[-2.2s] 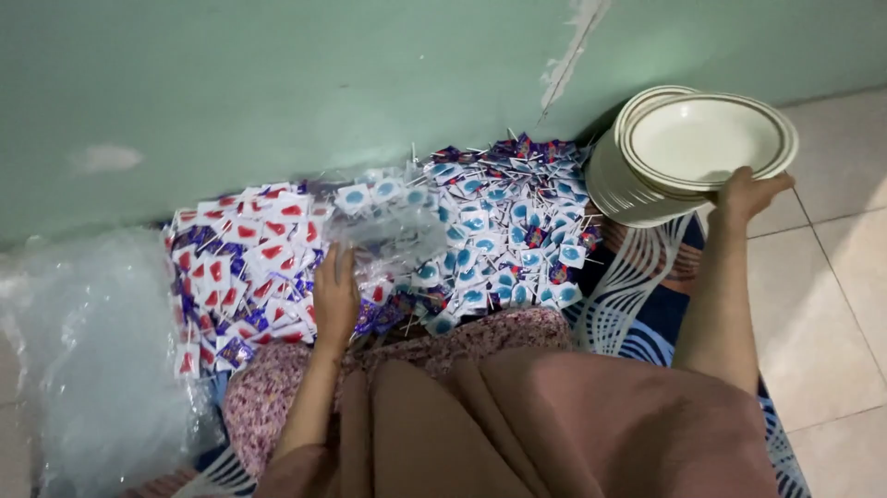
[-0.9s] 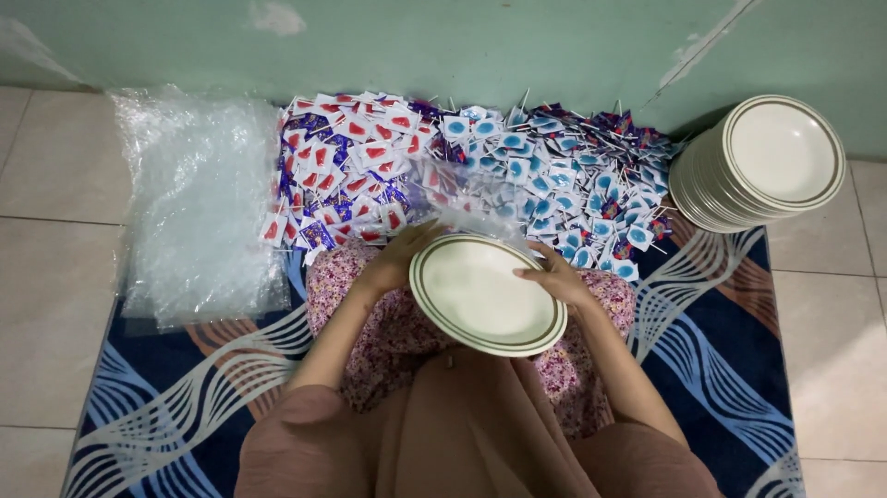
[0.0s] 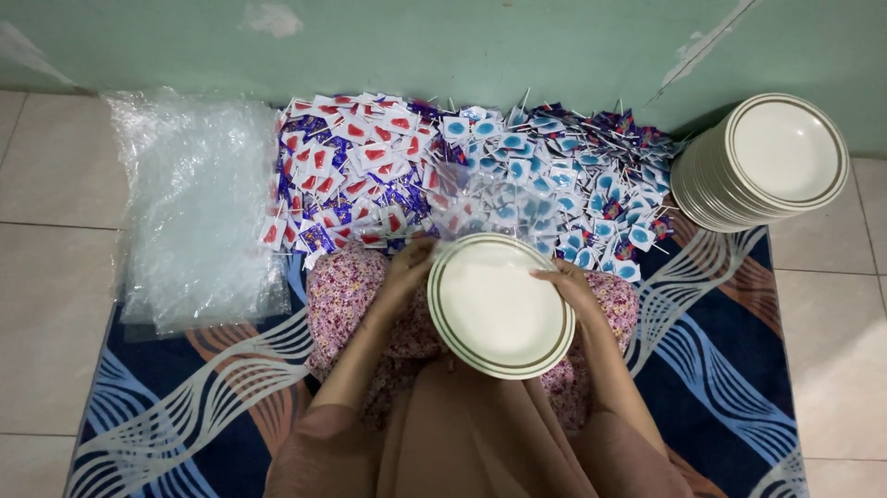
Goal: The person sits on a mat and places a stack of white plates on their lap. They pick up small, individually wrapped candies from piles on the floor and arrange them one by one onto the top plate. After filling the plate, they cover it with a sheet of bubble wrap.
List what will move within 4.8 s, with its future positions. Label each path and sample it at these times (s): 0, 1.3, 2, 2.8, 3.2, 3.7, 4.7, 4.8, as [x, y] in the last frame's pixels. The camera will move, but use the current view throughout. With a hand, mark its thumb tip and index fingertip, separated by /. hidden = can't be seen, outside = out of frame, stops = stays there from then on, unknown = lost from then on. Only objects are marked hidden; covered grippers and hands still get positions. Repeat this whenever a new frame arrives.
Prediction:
cream plate with brown rim stripes: [500, 306] [480, 280] [476, 265] [474, 256] [471, 256] [472, 296] stops
clear plastic bag: [491, 219] [482, 211] [478, 216] [474, 223] [470, 238] [472, 302] stops
left hand: [439, 253]/[438, 240] [411, 254]/[422, 260] [408, 254]/[419, 249] [423, 254]/[421, 253] [447, 265]/[435, 258] [438, 315]/[440, 299] [441, 317]/[445, 308] [440, 310]/[445, 305]
right hand: [530, 275]/[537, 269] [553, 254]/[537, 261] [551, 248]/[540, 251] [536, 250]/[538, 236] [495, 308]/[519, 262] [515, 327]/[523, 297] [517, 322]/[512, 315] [516, 319]/[511, 312]

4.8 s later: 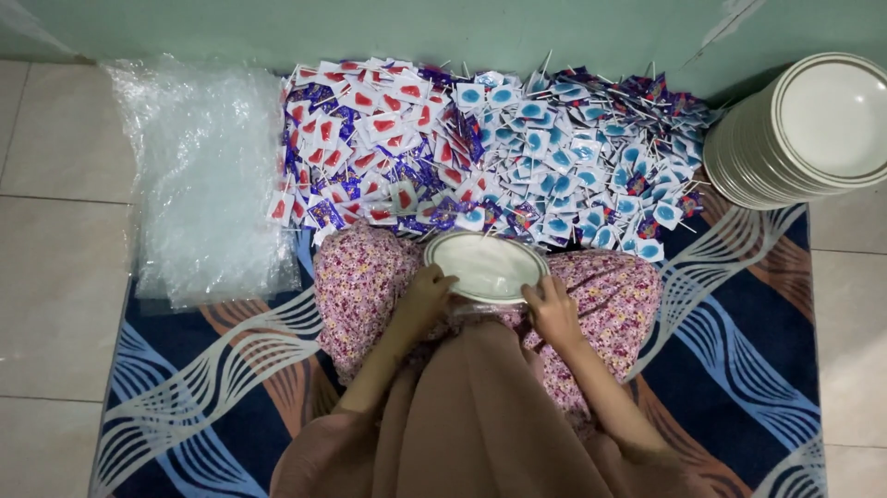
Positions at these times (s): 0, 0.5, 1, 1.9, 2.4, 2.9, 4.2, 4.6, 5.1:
cream plate with brown rim stripes: [486, 267] [491, 245] [486, 233] [487, 237] stops
clear plastic bag: [485, 277] [491, 252] [486, 233] stops
red lollipop in purple wrapper: hidden hidden hidden hidden hidden [424, 190] [478, 256] [476, 261] [479, 239]
blue wrapped lollipop: hidden hidden hidden hidden hidden [512, 216] [518, 249] [495, 260] hidden
left hand: [450, 288]/[455, 283] [459, 271]/[456, 260] [464, 231]/[453, 231] [451, 218]/[450, 219] [460, 216]/[466, 213] [453, 224]/[453, 201] [473, 260]/[477, 254] [479, 271]/[474, 253] [484, 261]/[476, 236]
right hand: [529, 298]/[524, 290] [527, 269]/[525, 258] [529, 253]/[522, 242] [530, 232]/[528, 228] [501, 224]/[498, 205] [510, 228]/[516, 210] [521, 257]/[527, 246] [497, 275]/[497, 266] [484, 261]/[489, 242]

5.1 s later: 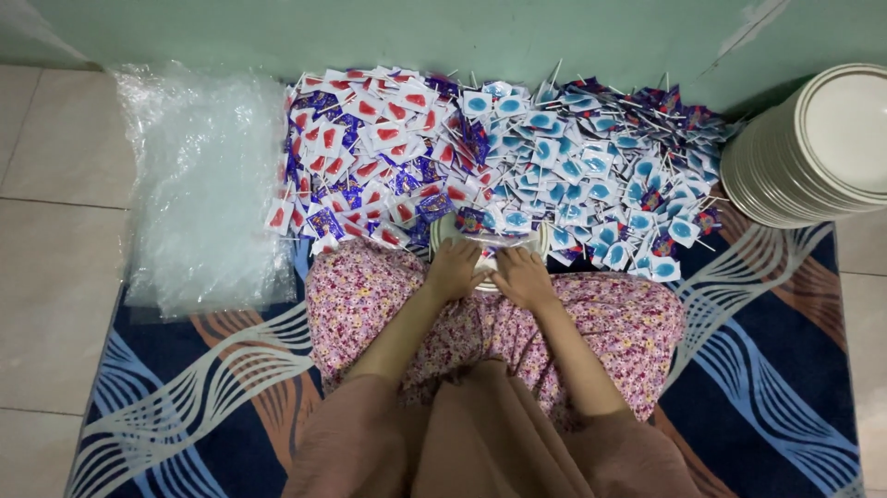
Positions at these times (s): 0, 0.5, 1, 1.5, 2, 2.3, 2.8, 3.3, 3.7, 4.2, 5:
red lollipop in purple wrapper: hidden hidden hidden hidden [450, 220] [447, 223] [484, 267] [485, 265] hidden hidden hidden
left hand: [488, 275]/[480, 250] [481, 256]/[479, 236] [455, 228]/[461, 211] [457, 233]/[466, 216] [444, 226]/[445, 213] [448, 231]/[447, 211] [481, 274]/[484, 271] [475, 268]/[478, 259] [482, 257]/[470, 239] [478, 235]/[473, 228] [476, 236]/[475, 234]
right hand: [488, 275]/[493, 256] [493, 263]/[493, 241] [510, 245]/[512, 244] [502, 257]/[500, 250] [499, 251]/[501, 243] [498, 244]/[507, 240] [539, 266]/[539, 267] [506, 273]/[509, 274] [507, 264]/[505, 252] [512, 247]/[508, 230] [503, 249]/[504, 242]

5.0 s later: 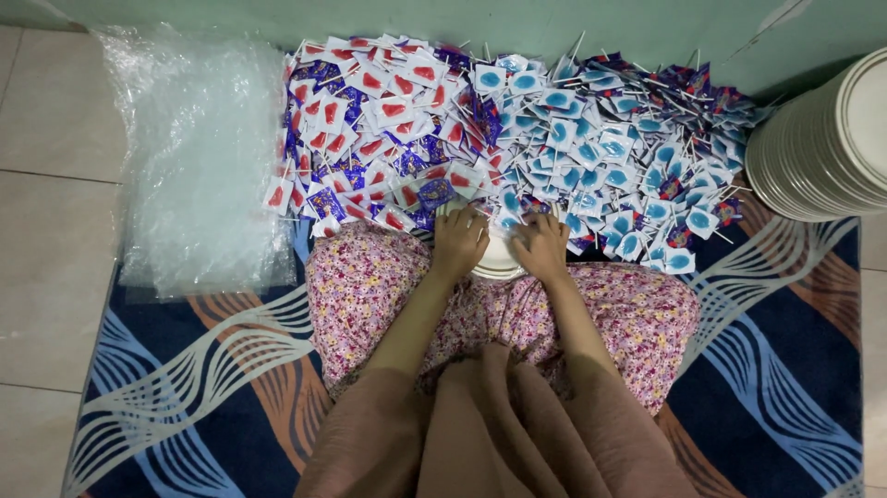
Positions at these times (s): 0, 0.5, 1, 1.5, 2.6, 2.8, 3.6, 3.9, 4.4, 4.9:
blue wrapped lollipop: [509, 223] [505, 218] [508, 216] [521, 252] [512, 246] hidden hidden hidden hidden hidden
blue wrapped lollipop: hidden hidden hidden hidden hidden hidden hidden hidden [531, 167] [552, 172]
left hand: [486, 225]/[484, 224] [488, 229]/[485, 227] [491, 226]/[485, 218] [503, 248]/[503, 242] [477, 246]/[478, 237] [480, 247]/[473, 237] [475, 223]/[474, 226] stops
right hand: [512, 238]/[514, 231] [509, 243]/[509, 235] [524, 243]/[515, 222] [552, 273]/[534, 255] [518, 268]/[515, 258] [517, 261]/[515, 247] [542, 217]/[539, 212] [525, 200]/[525, 173] [525, 189]/[528, 178] [572, 179]/[567, 173]

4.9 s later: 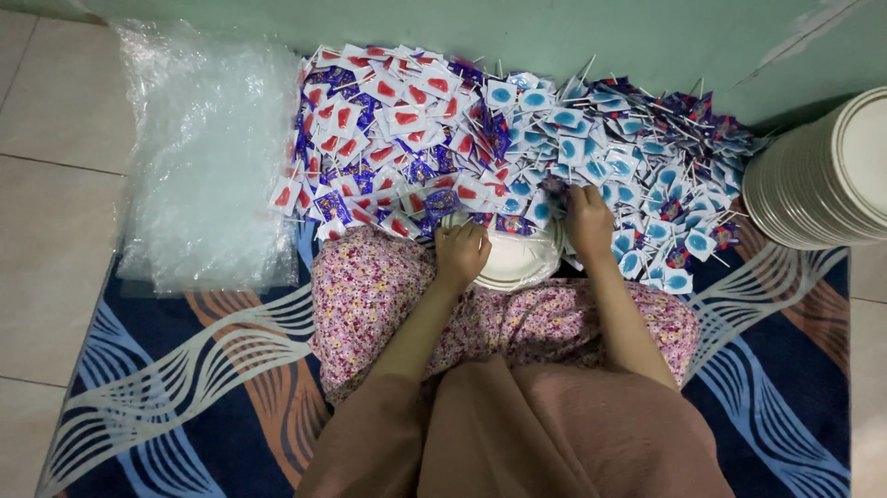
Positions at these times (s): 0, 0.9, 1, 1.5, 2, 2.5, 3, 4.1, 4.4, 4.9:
blue wrapped lollipop: [557, 190] [514, 252] [512, 252] [545, 246] [510, 257] [509, 243] hidden hidden hidden hidden
left hand: [483, 235]/[482, 234] [517, 283]/[505, 242] [512, 281]/[504, 240] [488, 273]/[492, 265] [479, 259]/[482, 258] [488, 257]/[481, 247] [491, 257]/[487, 238] [488, 246]/[483, 249] stops
right hand: [576, 197]/[572, 191] [535, 260]/[536, 252] [533, 259]/[533, 251] [568, 256]/[569, 248] [518, 278]/[516, 272] [513, 266]/[510, 251] [510, 265]/[509, 248] [569, 217]/[568, 211] [547, 222]/[547, 207] [555, 214]/[557, 208]

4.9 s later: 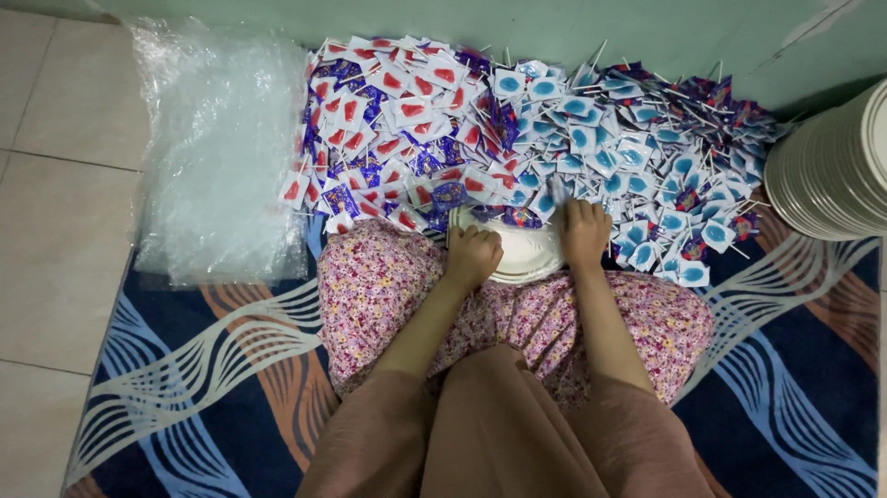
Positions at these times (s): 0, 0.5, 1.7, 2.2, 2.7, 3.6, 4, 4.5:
blue wrapped lollipop: [559, 192] [549, 246] [518, 252] hidden hidden hidden hidden hidden
blue wrapped lollipop: hidden hidden hidden hidden hidden [541, 187] [545, 208] [564, 250]
left hand: [496, 242]/[494, 245] [496, 240]/[500, 216] [494, 249]/[494, 248] [502, 262]/[494, 241] [506, 264]/[479, 240] [502, 261]/[506, 256] [503, 261]/[509, 256] [511, 253]/[510, 239]
right hand: [565, 209]/[568, 203] [556, 257]/[551, 258] [511, 276]/[514, 261] [514, 264]/[528, 249] [518, 265]/[530, 247] [534, 217]/[536, 187] [560, 202]/[554, 194] [576, 249]/[581, 244]

